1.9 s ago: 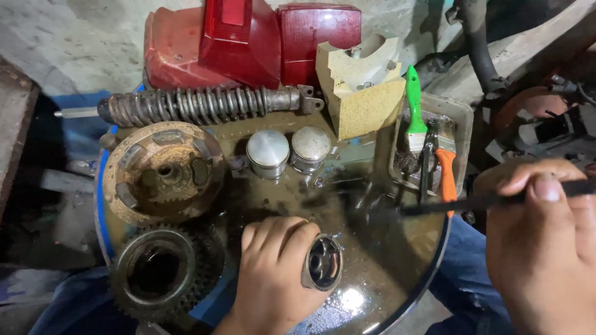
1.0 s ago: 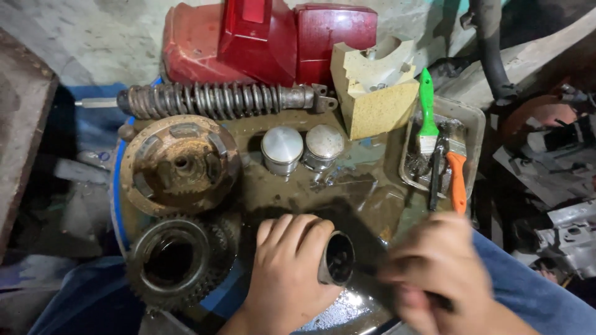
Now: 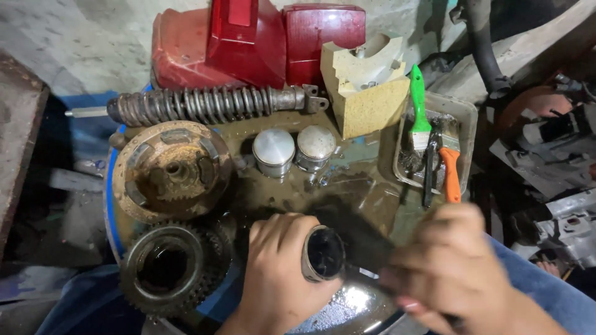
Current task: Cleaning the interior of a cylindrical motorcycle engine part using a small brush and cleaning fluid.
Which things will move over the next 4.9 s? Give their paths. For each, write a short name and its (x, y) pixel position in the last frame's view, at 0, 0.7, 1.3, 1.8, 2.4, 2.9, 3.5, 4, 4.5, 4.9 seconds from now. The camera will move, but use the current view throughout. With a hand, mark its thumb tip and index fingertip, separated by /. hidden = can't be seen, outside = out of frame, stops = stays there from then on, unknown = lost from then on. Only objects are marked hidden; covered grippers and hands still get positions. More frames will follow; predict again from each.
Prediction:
grimy hollow metal piston: (322, 253) (321, 252) (323, 253) (324, 256) (325, 256) (320, 256) (312, 252) (311, 248) (304, 246) (311, 249)
small black long-handled brush: (389, 285) (375, 281) (382, 284) (375, 280) (356, 278) (378, 281) (352, 288) (349, 281) (348, 280) (449, 267)
left hand: (329, 260)/(318, 236) (340, 262)/(319, 235) (331, 263)/(320, 233) (332, 260)/(322, 234) (333, 262)/(325, 234) (338, 265)/(320, 238) (322, 268)/(310, 244) (322, 260)/(310, 248) (322, 251)/(305, 246) (329, 251)/(310, 241)
right hand: (405, 301)/(387, 281) (366, 307)/(371, 300) (379, 312)/(380, 292) (392, 305)/(368, 288) (357, 291)/(353, 291) (395, 320)/(390, 305) (357, 316)/(359, 306) (360, 317)/(358, 302) (360, 311)/(353, 299) (475, 285)/(434, 266)

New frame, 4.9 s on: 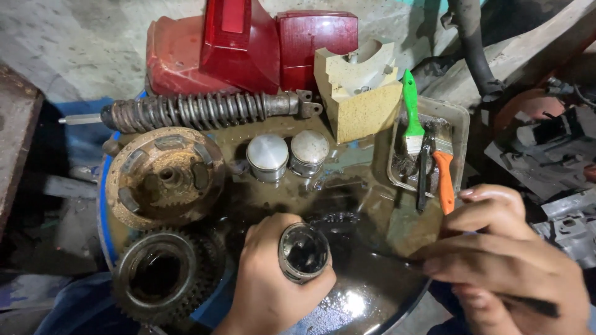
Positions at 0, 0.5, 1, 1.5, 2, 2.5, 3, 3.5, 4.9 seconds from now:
grimy hollow metal piston: (304, 252) (312, 259) (309, 255) (311, 260) (314, 260) (309, 257) (313, 260) (311, 257) (317, 266)
small black long-handled brush: (438, 268) (359, 291) (349, 289) (352, 292) (362, 293) (359, 297) (338, 293) (358, 292) (353, 296)
left hand: (322, 254)/(303, 244) (325, 267)/(312, 245) (329, 268)/(307, 238) (334, 273)/(312, 242) (341, 275)/(315, 241) (326, 273)/(308, 238) (329, 280)/(311, 241) (335, 268)/(309, 236) (336, 284)/(315, 248)
right hand: (462, 285)/(424, 267) (373, 304)/(352, 285) (363, 320)/(345, 297) (365, 332)/(354, 306) (373, 327)/(364, 309) (375, 321)/(359, 302) (353, 321)/(330, 298) (372, 318)/(357, 285) (356, 329)/(354, 306)

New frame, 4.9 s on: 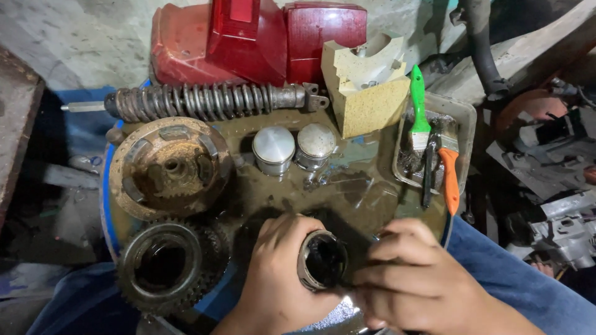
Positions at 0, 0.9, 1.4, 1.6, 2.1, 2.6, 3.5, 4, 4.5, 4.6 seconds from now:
grimy hollow metal piston: (322, 261) (325, 258) (325, 257) (325, 256) (325, 257) (317, 249) (319, 247) (326, 260) stops
small black long-handled brush: (359, 291) (376, 295) (382, 290) (370, 277) (390, 268) (482, 225) (351, 292) (363, 280) (377, 269) (397, 257)
left hand: (341, 279)/(321, 242) (340, 272)/(326, 240) (347, 270)/(325, 236) (337, 271)/(322, 239) (345, 269)/(321, 236) (333, 256)/(317, 232) (337, 265)/(314, 229) (353, 270)/(323, 238) (349, 268)/(321, 235) (339, 267)/(320, 239)
right hand: (362, 323)/(360, 301) (370, 311)/(362, 285) (388, 300)/(372, 279) (373, 285)/(360, 267) (399, 273)/(387, 262) (532, 215)/(494, 212) (356, 305)/(353, 300) (375, 288)/(360, 273) (381, 271)/(365, 261) (411, 252)/(393, 251)

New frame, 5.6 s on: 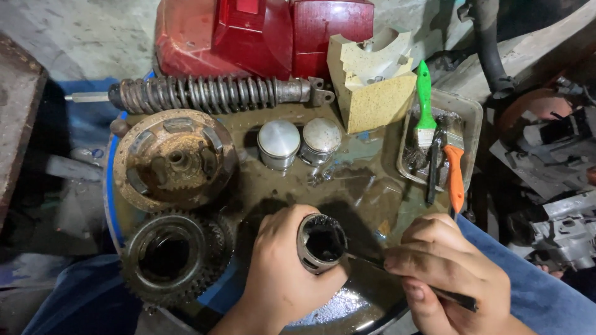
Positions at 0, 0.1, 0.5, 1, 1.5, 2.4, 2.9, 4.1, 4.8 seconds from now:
grimy hollow metal piston: (321, 243) (322, 244) (328, 249) (329, 250) (332, 252) (327, 254) (332, 260) (337, 271) (323, 252)
small black long-handled brush: (391, 270) (400, 273) (416, 267) (389, 272) (381, 270) (383, 290) (393, 294) (401, 300) (380, 258)
left hand: (341, 256)/(319, 223) (340, 257)/(320, 224) (341, 262)/(322, 226) (339, 263)/(325, 233) (352, 266)/(328, 231) (350, 266)/(328, 231) (350, 279)/(334, 244) (357, 284)/(345, 253) (335, 257)/(324, 236)
right hand: (412, 286)/(392, 264) (420, 290)/(400, 265) (432, 272)/(404, 257) (397, 279)/(380, 267) (387, 275)/(370, 261) (396, 315)/(380, 294) (398, 328)/(382, 307) (388, 334)/(383, 329) (408, 260)/(371, 256)

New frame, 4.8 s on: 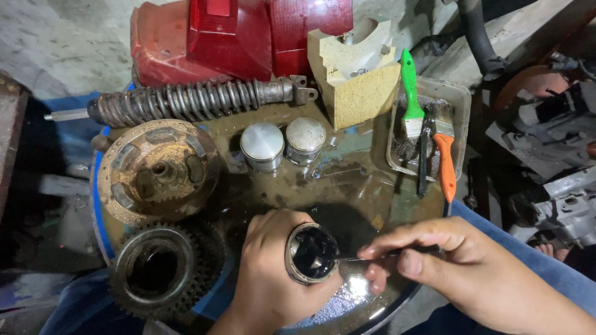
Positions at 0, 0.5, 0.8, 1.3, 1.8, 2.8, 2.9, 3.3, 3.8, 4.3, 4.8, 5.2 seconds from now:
small black long-handled brush: (368, 256) (375, 243) (371, 233) (377, 234) (385, 242) (370, 250) (371, 244) (370, 247) (372, 243) (366, 241) (371, 241) (382, 233)
right hand: (395, 257)/(360, 254) (396, 233)/(367, 246) (401, 217)/(371, 224) (414, 221)/(388, 229) (417, 247)/(399, 236) (398, 257)/(377, 244) (403, 248)/(383, 236) (396, 251)/(377, 242) (399, 244)/(384, 241) (394, 245)/(380, 234) (376, 235)/(352, 243) (408, 214)/(371, 239)

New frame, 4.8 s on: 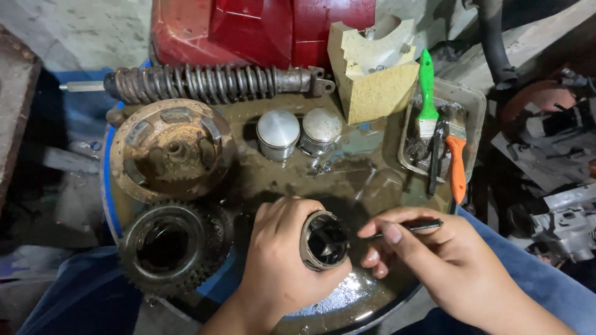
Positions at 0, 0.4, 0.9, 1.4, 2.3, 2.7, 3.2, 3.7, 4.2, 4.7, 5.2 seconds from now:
small black long-handled brush: (382, 234) (394, 227) (399, 231) (381, 240) (386, 235) (390, 227) (386, 238) (375, 243) (399, 228) (384, 230) (380, 238)
left hand: (340, 245)/(324, 220) (340, 245)/(321, 219) (335, 244)/(320, 223) (335, 248)/(323, 224) (334, 247)/(320, 219) (329, 241)/(316, 228) (327, 240)/(319, 225) (340, 246)/(321, 232) (341, 247)/(323, 224) (337, 241)/(321, 217) (335, 244)/(325, 226)
right hand: (388, 228)/(362, 235) (423, 209)/(382, 232) (444, 220)/(393, 236) (404, 230)/(366, 246) (413, 224)/(371, 236) (428, 215)/(382, 234) (416, 226)/(374, 239) (393, 228)/(358, 250) (432, 207)/(393, 235) (405, 218)/(371, 238) (398, 227)/(366, 248)

